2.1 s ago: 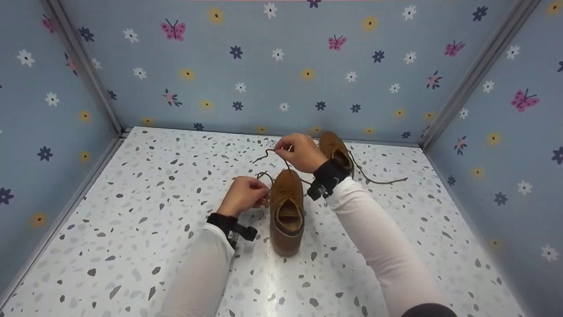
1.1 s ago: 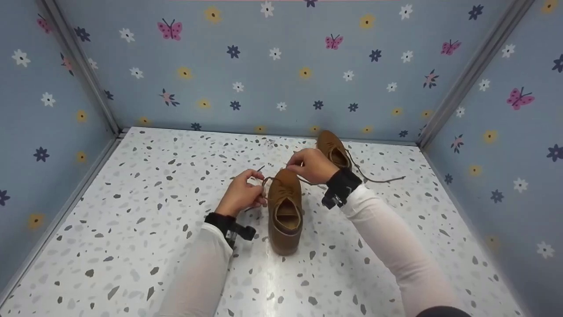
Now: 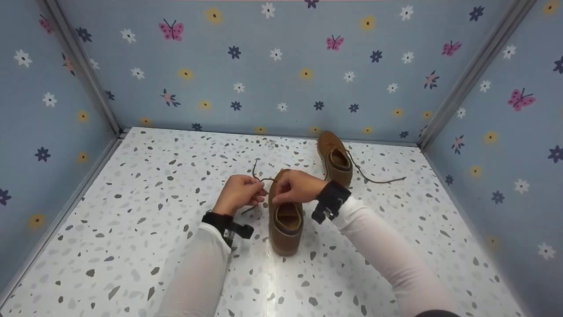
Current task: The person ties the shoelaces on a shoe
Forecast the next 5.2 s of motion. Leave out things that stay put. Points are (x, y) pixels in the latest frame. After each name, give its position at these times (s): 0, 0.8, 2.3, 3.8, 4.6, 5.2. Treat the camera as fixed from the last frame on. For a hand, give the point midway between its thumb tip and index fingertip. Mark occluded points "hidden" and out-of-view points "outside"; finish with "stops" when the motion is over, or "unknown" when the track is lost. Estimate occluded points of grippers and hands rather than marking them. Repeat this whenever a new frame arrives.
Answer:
brown shoelace: (274, 187) (270, 188) (280, 189) (284, 188) (287, 191) (287, 193)
left hand: (257, 182) (242, 176) (262, 177) (267, 191) (275, 193) (275, 204)
right hand: (271, 197) (274, 191) (282, 186) (289, 177) stops

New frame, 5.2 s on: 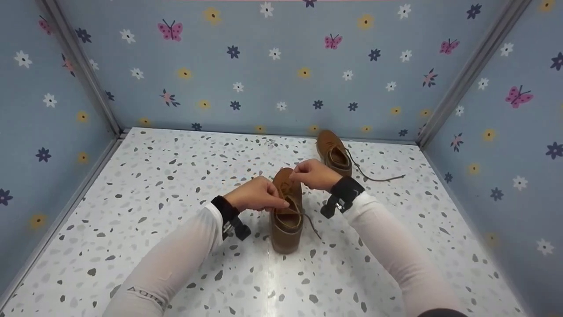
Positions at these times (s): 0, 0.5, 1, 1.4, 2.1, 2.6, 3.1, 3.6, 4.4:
left hand: (275, 202) (266, 178) (273, 171) (276, 174) (276, 176) stops
right hand: (286, 176) (286, 176) (284, 176) (283, 176) (286, 175) (287, 184) (280, 201) (281, 198) (287, 195)

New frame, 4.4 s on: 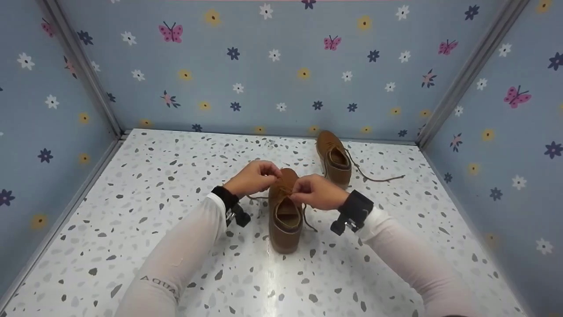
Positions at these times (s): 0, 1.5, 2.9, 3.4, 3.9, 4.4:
left hand: (272, 175) (267, 185) (268, 190) stops

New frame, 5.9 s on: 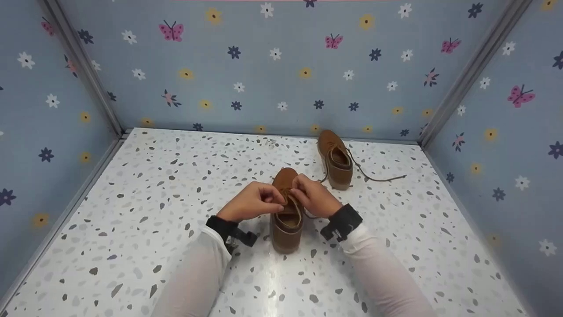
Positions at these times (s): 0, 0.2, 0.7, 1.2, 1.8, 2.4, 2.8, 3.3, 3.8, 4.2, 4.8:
left hand: (277, 203) (277, 203) (276, 199) (270, 179) (278, 185) stops
right hand: (287, 186) (287, 186) (286, 186) (287, 186) (286, 186) (287, 187) (292, 187) (283, 200) (282, 201) (287, 200) (289, 198)

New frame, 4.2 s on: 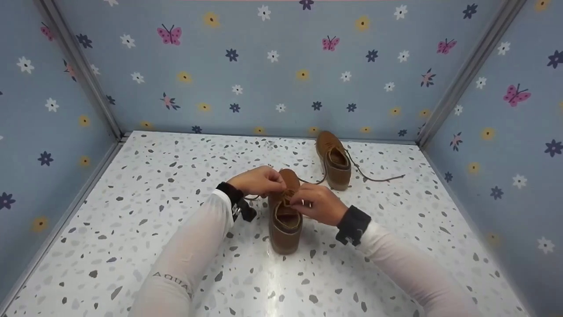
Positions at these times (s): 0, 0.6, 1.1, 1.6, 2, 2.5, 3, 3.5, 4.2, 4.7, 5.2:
left hand: (277, 187) (276, 185) (274, 182) (271, 182) (273, 182) (267, 182) (262, 184) (265, 183) (268, 186) (265, 187) (259, 189)
right hand: (286, 201) (288, 199) (293, 196) (296, 192) (299, 188) (302, 186) (307, 187) (305, 188) (303, 185) (306, 185) (311, 185)

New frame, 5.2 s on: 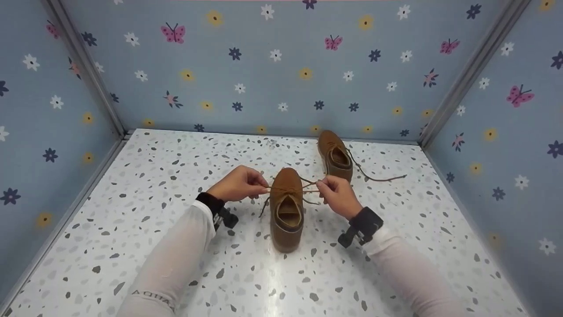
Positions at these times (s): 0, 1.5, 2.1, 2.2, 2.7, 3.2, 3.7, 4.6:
left hand: (261, 187) (252, 191) (252, 193) (252, 194) (253, 192) (261, 184) (267, 192) (272, 203)
right hand: (313, 184) (325, 185) (325, 188) (325, 188) (322, 189) (317, 187) (320, 177) (331, 163)

